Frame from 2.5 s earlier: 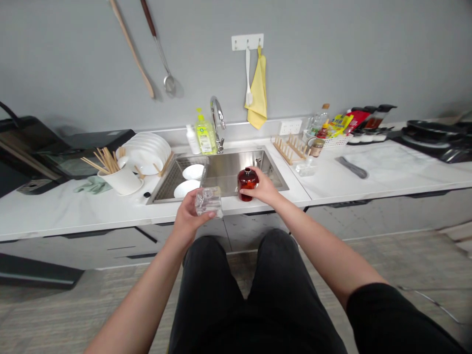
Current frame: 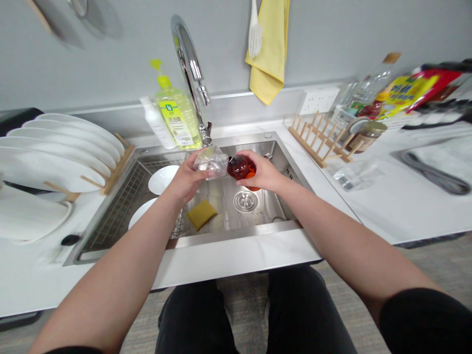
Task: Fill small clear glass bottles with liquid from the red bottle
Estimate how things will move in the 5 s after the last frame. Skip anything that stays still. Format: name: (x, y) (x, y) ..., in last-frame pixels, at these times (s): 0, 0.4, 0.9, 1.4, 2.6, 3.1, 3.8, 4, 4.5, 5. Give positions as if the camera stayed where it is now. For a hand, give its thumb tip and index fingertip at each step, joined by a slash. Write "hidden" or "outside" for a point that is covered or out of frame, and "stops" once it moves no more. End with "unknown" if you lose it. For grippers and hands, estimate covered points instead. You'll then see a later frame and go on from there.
right hand: (237, 185)/(235, 156) (237, 186)/(234, 159) (237, 188)/(231, 160) (237, 189)/(231, 161) (238, 191)/(232, 165) (239, 191)/(231, 166) stops

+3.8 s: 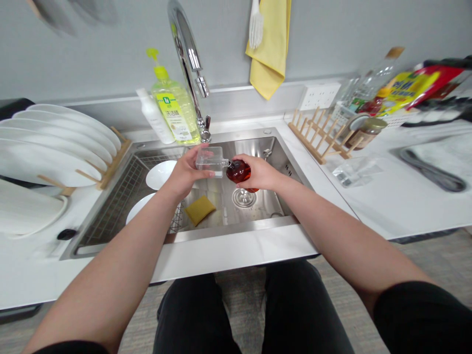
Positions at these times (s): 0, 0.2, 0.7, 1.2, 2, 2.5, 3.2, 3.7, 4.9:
left hand: (216, 176)/(209, 146) (216, 176)/(209, 145) (215, 176)/(209, 145) (215, 177)/(209, 145) (216, 178)/(209, 145) (217, 179)/(209, 145) (217, 178)/(206, 145) (217, 177)/(198, 154) (217, 177)/(199, 154)

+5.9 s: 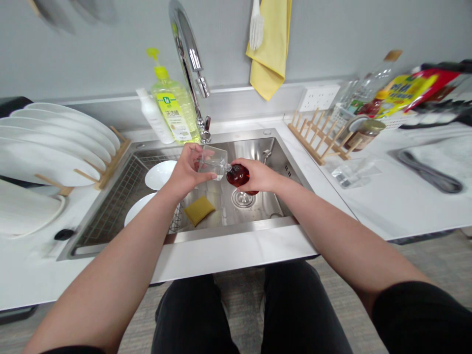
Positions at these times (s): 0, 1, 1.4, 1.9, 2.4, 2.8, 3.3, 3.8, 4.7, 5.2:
square clear glass bottle: (214, 162) (215, 161) (215, 161) (215, 159) (215, 158) (215, 158) (214, 156) (215, 152) (224, 137) (227, 133)
left hand: (217, 178)/(200, 154) (218, 176)/(202, 151) (218, 175)/(204, 149) (220, 175)/(205, 151) (218, 174)/(206, 150) (219, 173)/(208, 149) (217, 171)/(206, 143) (218, 169)/(208, 139) (226, 157)/(219, 120) (228, 151)/(222, 113)
right hand: (239, 189)/(229, 167) (239, 190)/(229, 167) (239, 189)/(230, 167) (239, 190)/(230, 167) (237, 190)/(229, 166) (237, 191)/(229, 166) (234, 192)/(227, 164) (233, 192)/(227, 163) (231, 187)/(229, 161) (231, 184)/(230, 157)

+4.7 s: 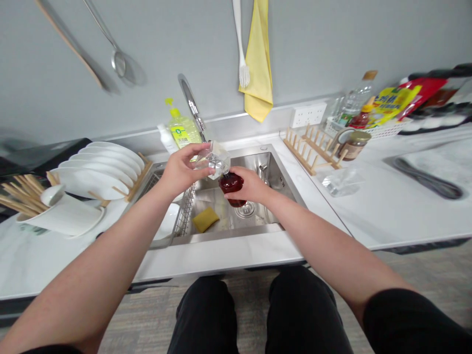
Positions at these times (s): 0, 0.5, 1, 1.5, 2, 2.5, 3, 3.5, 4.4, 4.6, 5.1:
square clear glass bottle: (214, 159) (216, 156) (218, 153) (221, 150) (222, 150) (221, 151) (221, 151) (220, 153) (211, 171) (210, 173) (198, 170)
left hand: (216, 174)/(210, 147) (216, 170)/(212, 142) (219, 168)/(215, 139) (223, 166)/(219, 135) (223, 166)/(219, 137) (223, 168)/(221, 138) (221, 167)/(222, 138) (220, 166)/(220, 139) (215, 180)/(201, 156) (214, 184)/(201, 158) (193, 178)/(192, 159)
right hand: (225, 197)/(223, 176) (225, 195)/(223, 173) (225, 193)/(224, 167) (225, 193)/(225, 166) (225, 193)/(224, 167) (225, 194)/(224, 169) (225, 194)/(224, 169) (225, 194)/(224, 169) (228, 195)/(226, 170) (228, 197)/(226, 172) (222, 193)/(229, 160)

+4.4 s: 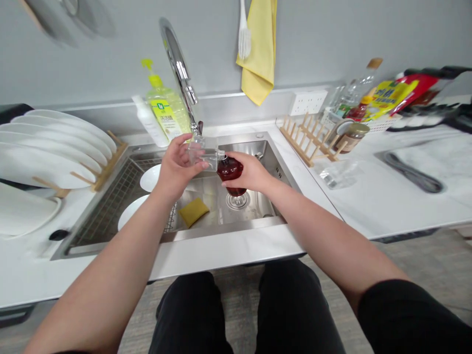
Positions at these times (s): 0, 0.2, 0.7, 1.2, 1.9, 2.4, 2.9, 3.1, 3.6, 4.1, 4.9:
red bottle: (232, 174) (232, 177) (231, 171) (324, 197) (377, 194) stops
square clear glass bottle: (204, 157) (202, 159) (188, 155) (188, 171) (189, 226) (187, 232) (206, 230) (210, 228) (210, 227) (208, 256) outside
white pump cap with tube: hidden hidden hidden (29, 262) (29, 262) (29, 262) (29, 262) (29, 262) (31, 255) outside outside
left hand: (208, 168)/(191, 138) (207, 172)/(192, 140) (183, 164)/(179, 141) (191, 183)/(178, 165) (192, 247)/(183, 217) (195, 257)/(185, 216) (201, 264)/(196, 215) (99, 247)/(104, 227) (40, 253)/(24, 256) outside unknown
right hand: (222, 186)/(220, 157) (222, 188)/(220, 159) (218, 184)/(227, 145) (311, 205)/(327, 166) (365, 199)/(392, 168) (241, 267)/(244, 218) (197, 256)/(210, 219) (202, 251)/(212, 218) (203, 249)/(213, 217) (199, 284)/(207, 239) outside

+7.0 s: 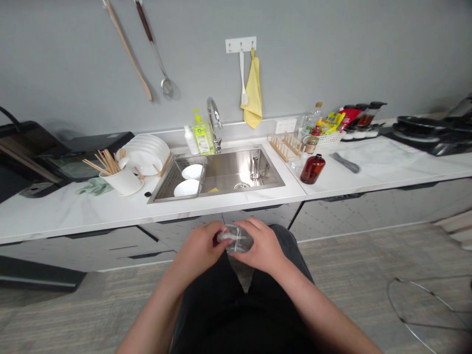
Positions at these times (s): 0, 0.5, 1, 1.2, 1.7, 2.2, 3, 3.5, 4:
square clear glass bottle: (240, 239) (239, 236) (194, 214) (128, 201) (125, 202) (129, 198) stops
white pump cap with tube: (223, 236) (222, 230) (176, 206) (113, 204) (114, 199) stops
left hand: (227, 240)/(224, 241) (234, 252)/(230, 223) (188, 217)/(181, 207) (130, 198)/(114, 201) (127, 194)/(112, 199) unknown
right hand: (232, 253)/(233, 227) (231, 249)/(235, 225) (230, 219)/(230, 200) (245, 189)/(247, 188) (245, 186)/(250, 190) (246, 187)/(249, 190) (247, 187)/(249, 189) (262, 167)/(264, 165) (300, 161)/(303, 153)

